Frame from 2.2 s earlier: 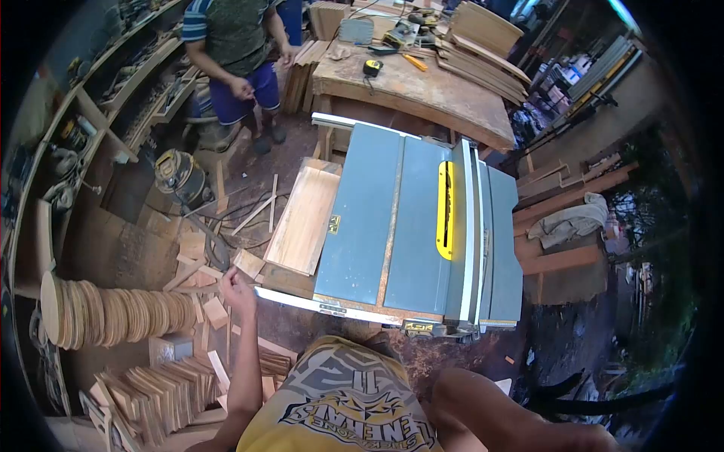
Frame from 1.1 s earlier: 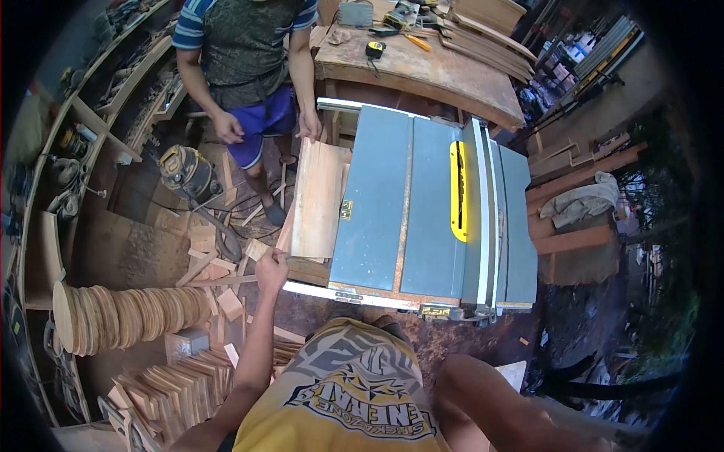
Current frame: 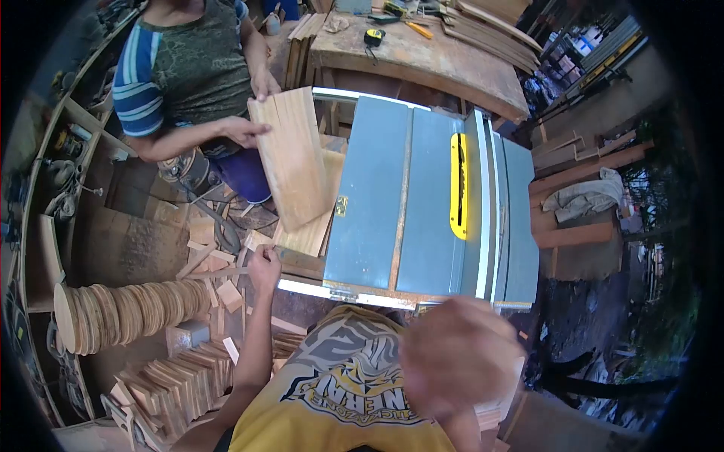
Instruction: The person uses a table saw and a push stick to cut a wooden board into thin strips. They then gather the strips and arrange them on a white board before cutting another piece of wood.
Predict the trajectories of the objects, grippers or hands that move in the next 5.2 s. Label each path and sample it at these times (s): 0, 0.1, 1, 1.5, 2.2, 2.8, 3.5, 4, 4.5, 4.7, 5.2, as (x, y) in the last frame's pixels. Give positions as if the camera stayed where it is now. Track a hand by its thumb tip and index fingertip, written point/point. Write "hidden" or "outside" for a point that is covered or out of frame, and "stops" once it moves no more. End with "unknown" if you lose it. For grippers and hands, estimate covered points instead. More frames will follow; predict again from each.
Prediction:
right hand: (407, 371)/(407, 365) (374, 283)/(373, 279) (409, 285)/(410, 286) stops

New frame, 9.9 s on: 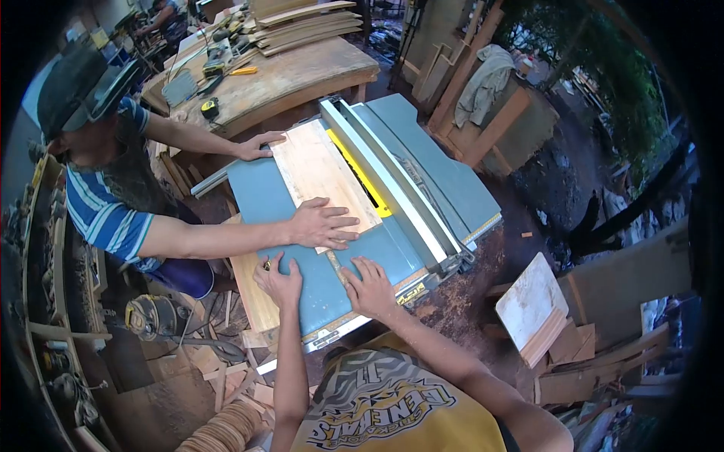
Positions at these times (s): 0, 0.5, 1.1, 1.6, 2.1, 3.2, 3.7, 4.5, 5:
left hand: (293, 263)/(281, 255) (310, 265)/(297, 256) (299, 264)/(295, 265) (297, 264)/(294, 264) (296, 264)/(294, 265) (293, 263)/(291, 263) (294, 265)/(292, 267) (320, 266)/(304, 253) (333, 237)/(309, 225)
right hand: (349, 285)/(346, 268) (351, 285)/(348, 269) (353, 285)/(350, 270) (352, 286)/(349, 270) (352, 286)/(348, 270) (353, 286)/(348, 270) (351, 287)/(346, 271) (354, 284)/(354, 265) (383, 231)/(390, 220)

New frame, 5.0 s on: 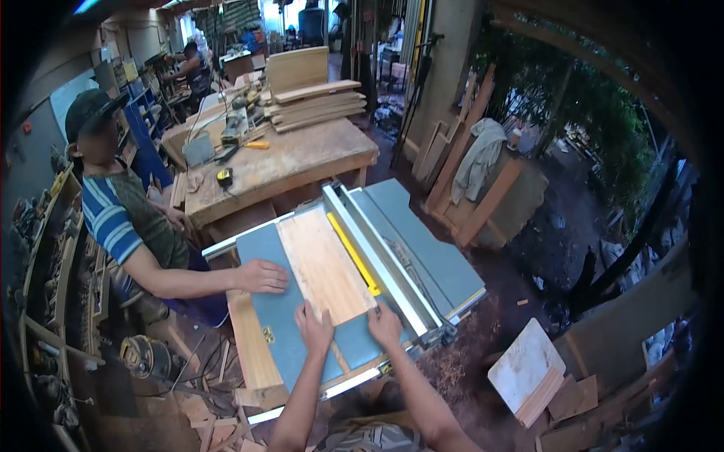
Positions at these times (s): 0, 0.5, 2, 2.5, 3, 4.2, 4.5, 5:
pale wide wooden board: (325, 264) (325, 264) (325, 264) (325, 264) (323, 271) (371, 360) (391, 378) (394, 382)
left hand: (326, 312)/(306, 300) (334, 327)/(321, 315) (338, 332)/(317, 317) (340, 333)/(318, 317) (338, 335)/(315, 321) (346, 415)/(347, 404) (331, 386)/(345, 377) (341, 401)/(349, 390)
right hand: (371, 308)/(378, 299) (378, 329)/(379, 318) (382, 340)/(378, 335) (377, 333)/(382, 317) (367, 314)/(377, 296) (426, 395)/(421, 397) (448, 411)/(441, 413) (447, 415)/(440, 418)

